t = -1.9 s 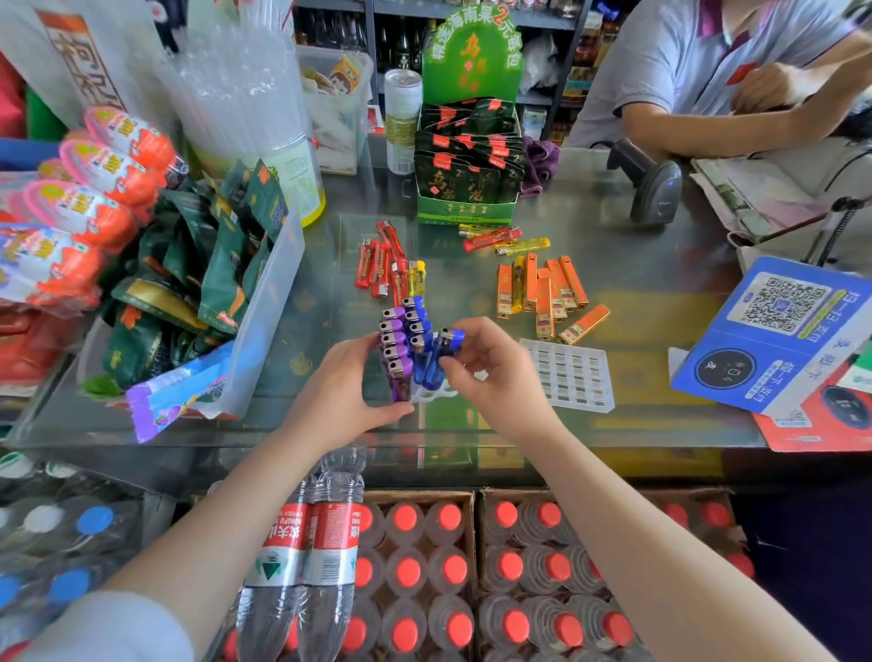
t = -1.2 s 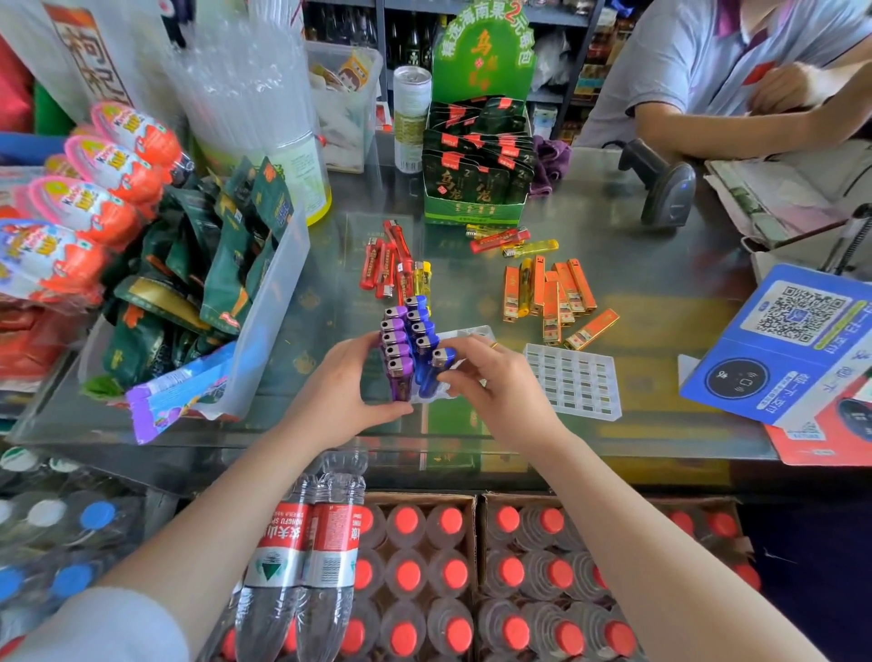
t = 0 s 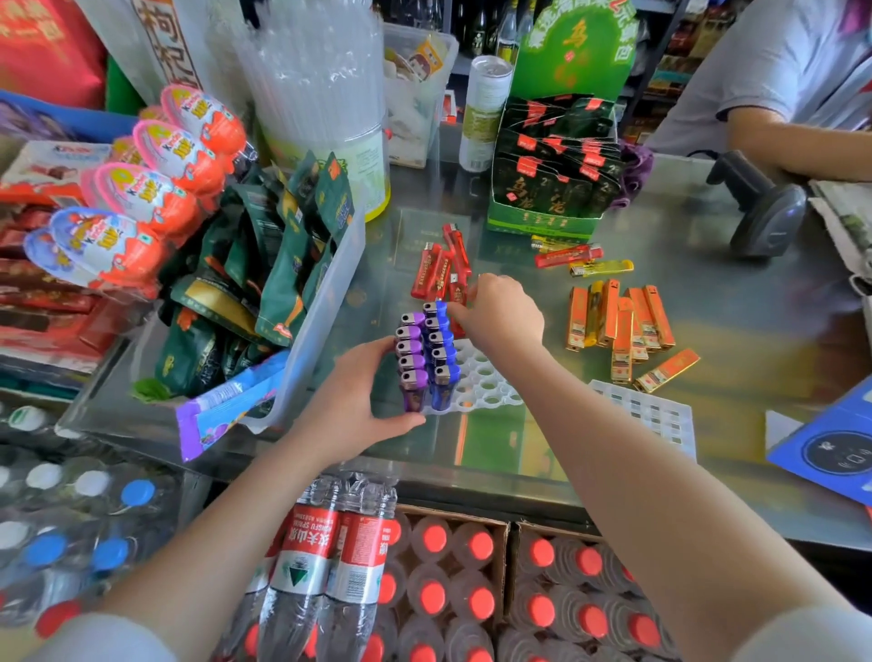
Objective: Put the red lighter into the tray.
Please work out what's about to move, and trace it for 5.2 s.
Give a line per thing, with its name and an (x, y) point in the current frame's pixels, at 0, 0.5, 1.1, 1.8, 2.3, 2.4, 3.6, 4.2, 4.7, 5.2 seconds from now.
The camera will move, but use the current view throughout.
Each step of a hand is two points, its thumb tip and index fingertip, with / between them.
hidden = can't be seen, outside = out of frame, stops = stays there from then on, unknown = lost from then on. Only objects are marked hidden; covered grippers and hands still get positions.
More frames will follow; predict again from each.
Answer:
red lighter: (459, 296) (462, 288) (480, 341) (467, 333) (459, 310) stops
red lighter: (458, 247) (458, 247) (458, 247) (458, 247) (454, 241) (452, 243) (477, 349) (464, 334) (457, 321) (457, 321)
red lighter: (439, 277) (439, 277) (439, 277) (439, 277) (439, 277) (439, 277) (439, 277) (439, 277) (427, 280) (478, 257)
left hand: (423, 416)/(420, 351) (425, 420)/(415, 336) (429, 430)/(418, 344) (435, 427)/(418, 334) (429, 420)/(415, 342) (429, 419)/(415, 339) (432, 417)/(425, 345) (427, 415)/(420, 347) (417, 414)/(405, 336) (415, 414)/(405, 337)
right hand: (452, 301)/(474, 304) (459, 302)/(468, 296) (467, 353)/(472, 339) (475, 353)/(466, 333) (450, 257)/(463, 252) (459, 262)/(468, 258) (475, 355)/(476, 348) (457, 356)/(475, 340) (464, 293)/(420, 271) (468, 268)/(469, 262)

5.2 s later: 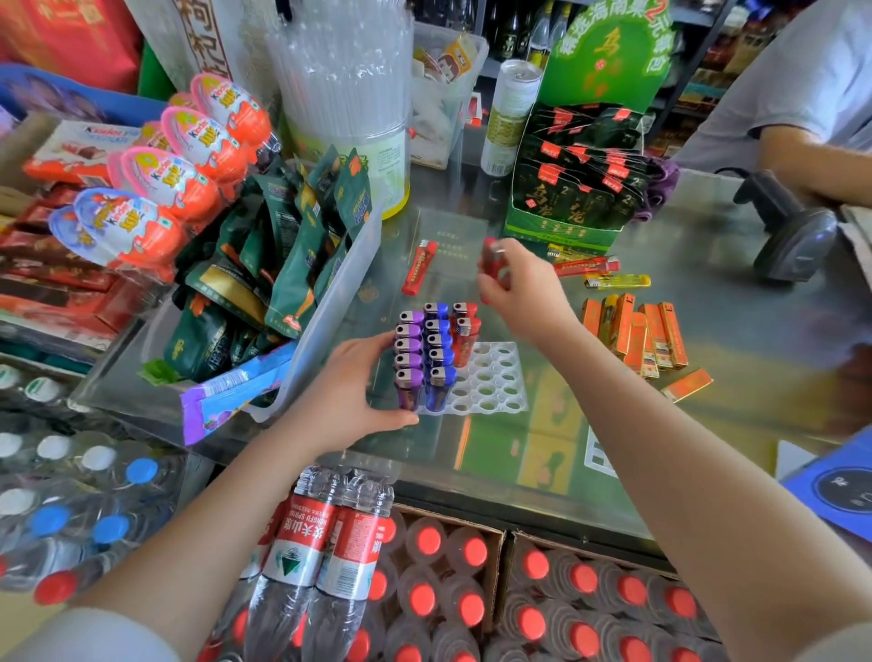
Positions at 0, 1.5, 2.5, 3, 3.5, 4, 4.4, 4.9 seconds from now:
red lighter: (492, 262) (477, 330) stops
red lighter: (418, 268) (418, 268) (518, 277) (473, 359) (465, 350) (477, 351) stops
red lighter: (586, 266) (586, 266) (586, 266) (586, 266) (586, 266) (582, 266) (543, 263) (539, 278)
left hand: (417, 415)/(413, 337) (420, 408)/(414, 354) (420, 404)/(417, 347) (422, 404)/(421, 350) (426, 398)/(423, 353) (445, 375)/(444, 331) (446, 375)/(446, 327) (435, 392)/(432, 330)
right hand: (481, 272)/(482, 266) (493, 315)/(475, 313) (519, 265)/(522, 255) (476, 361)/(480, 349) (458, 373)/(484, 370) (583, 286)/(565, 260) (542, 295)/(505, 288) (535, 270)/(552, 278)

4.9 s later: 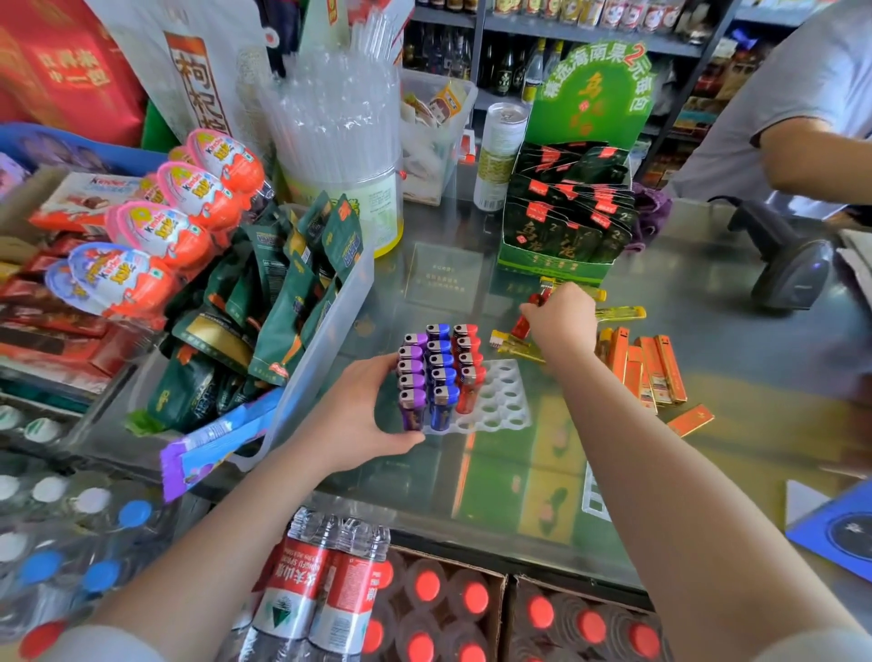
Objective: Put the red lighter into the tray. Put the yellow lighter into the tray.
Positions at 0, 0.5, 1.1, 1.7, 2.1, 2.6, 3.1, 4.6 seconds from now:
red lighter: (530, 314) (516, 356) (463, 416) (478, 408) stops
yellow lighter: (516, 347) (516, 347) (516, 347) (503, 363) (505, 351) (503, 381) (489, 379) (508, 343)
yellow lighter: (578, 289) (578, 289) (578, 289) (578, 289) (578, 289) (578, 289) (578, 289) (529, 304)
left hand: (426, 435)/(423, 369) (421, 451)/(421, 394) (422, 453)/(418, 378) (418, 452)/(412, 372) (411, 479)/(403, 387) (416, 475)/(415, 387) (417, 471)/(412, 380) (449, 427)/(445, 355)
right hand: (529, 304)/(546, 312) (511, 363)/(514, 355) (466, 430)/(467, 419) (539, 371)/(516, 343) (506, 355)/(510, 346) (483, 391)/(494, 377) (480, 388)/(487, 374) (540, 309)/(538, 303)

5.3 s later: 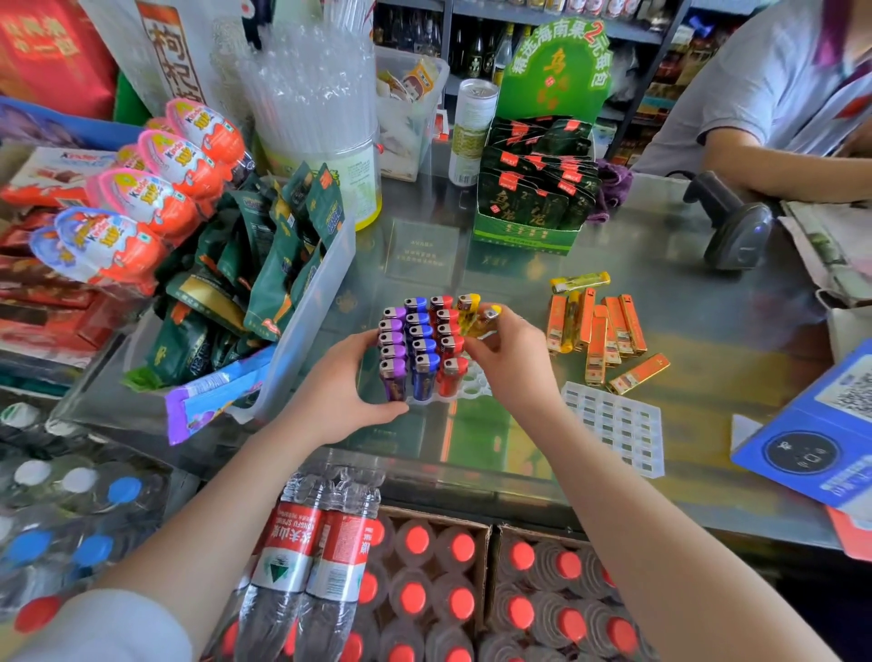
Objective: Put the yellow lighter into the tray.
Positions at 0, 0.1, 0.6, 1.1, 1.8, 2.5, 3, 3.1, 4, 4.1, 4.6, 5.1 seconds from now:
yellow lighter: (580, 281) (580, 281) (580, 281) (567, 280) (541, 262) (504, 333) (493, 325) stops
yellow lighter: (570, 321) (570, 321) (570, 321) (570, 321) (570, 321) (570, 321) (570, 321) (570, 321) (552, 320) (550, 308) (524, 307) (494, 345)
left hand: (410, 406)/(398, 335) (411, 406)/(399, 337) (416, 389)/(414, 336) (435, 371)/(434, 330) (435, 372)/(434, 329) (422, 395)/(421, 346) (422, 396)/(421, 346) (421, 394)/(420, 344) (426, 388)/(425, 350) (429, 386)/(426, 350) (423, 396)/(415, 341) (417, 399)/(409, 347)
right hand: (465, 335)/(472, 319) (465, 339)/(470, 334) (464, 331)/(473, 305) (598, 282)/(566, 258) (532, 245)/(542, 244) (492, 329)/(500, 324) (475, 336)/(491, 320) (475, 336)/(491, 322) (572, 318)/(556, 315) (566, 320)/(553, 319) (516, 308)/(514, 309) (492, 353)/(489, 329)

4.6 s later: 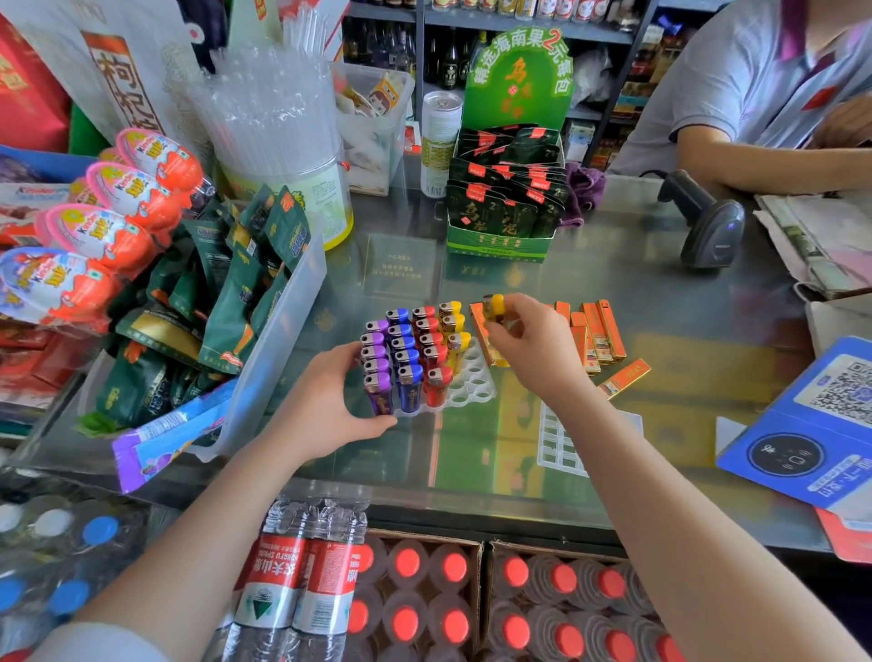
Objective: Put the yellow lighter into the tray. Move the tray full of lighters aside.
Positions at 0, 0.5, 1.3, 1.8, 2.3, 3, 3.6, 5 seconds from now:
blue lighter: (410, 389) (410, 389) (410, 389) (395, 359) (375, 304) (372, 229) stops
red lighter: (424, 313) (424, 313) (424, 313) (421, 289) (409, 248) (404, 182) stops
red lighter: (428, 325) (428, 325) (428, 325) (419, 301) (407, 260) (400, 191) stops
red lighter: (431, 340) (431, 340) (431, 340) (421, 316) (405, 271) (398, 199) stops
red lighter: (435, 355) (435, 355) (435, 355) (422, 331) (403, 283) (394, 207) stops
red lighter: (436, 386) (436, 386) (436, 386) (420, 363) (399, 309) (391, 236) stops
yellow lighter: (450, 308) (450, 308) (450, 308) (445, 290) (433, 253) (424, 188) stops
yellow lighter: (452, 322) (452, 322) (452, 322) (444, 303) (429, 264) (419, 195) stops
yellow lighter: (458, 349) (458, 349) (458, 349) (441, 317) (423, 274) (415, 204) stops
yellow lighter: (495, 322) (466, 362) (454, 367) (443, 349) (422, 302) (411, 230) stops
clear lighter tray with round holes: (439, 378) (439, 378) (431, 376) (417, 355) (402, 310) (397, 240) stops
clear square-grid tray: (579, 441) (579, 441) (579, 441) (579, 441) (579, 441) (586, 447) (592, 452) (402, 419)
left hand: (398, 418)/(388, 362) (393, 422)/(383, 368) (396, 418)/(382, 372) (388, 387)/(372, 332) (368, 351)/(333, 284) (345, 296)/(350, 277) (434, 428)/(437, 398) (398, 442)/(382, 368)
right hand: (490, 322)/(487, 324) (467, 370)/(463, 346) (460, 405)/(480, 381) (453, 381)/(467, 365) (433, 333)/(449, 328) (434, 263)/(438, 261) (559, 440)/(580, 402) (489, 335)/(502, 319)

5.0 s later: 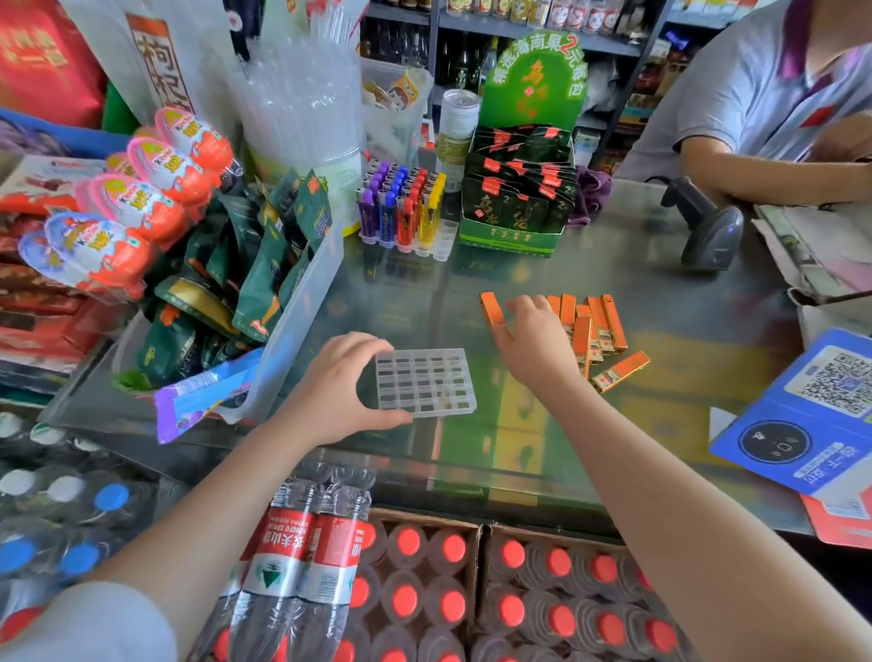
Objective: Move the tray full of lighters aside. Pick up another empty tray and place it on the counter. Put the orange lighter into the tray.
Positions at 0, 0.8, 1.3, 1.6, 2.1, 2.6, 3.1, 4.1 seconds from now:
clear square-grid tray: (425, 382) (440, 385) (445, 391) (436, 394) (439, 395) (460, 384) (463, 378) (486, 382)
orange lighter: (493, 313) (480, 326) (441, 339) (428, 338) (420, 340) (435, 338) stops
left hand: (412, 414)/(396, 347) (420, 419)/(401, 345) (429, 418)/(412, 352) (429, 418)/(414, 351) (428, 417)/(414, 352) (437, 414)/(422, 342) (440, 408)/(426, 336) (462, 409)/(451, 338)
right hand: (498, 322)/(511, 308) (475, 339)/(473, 309) (434, 341)/(436, 327) (412, 344)/(428, 339) (405, 348)/(425, 342) (484, 328)/(493, 315) (550, 321)/(552, 307) (577, 361)/(595, 350)

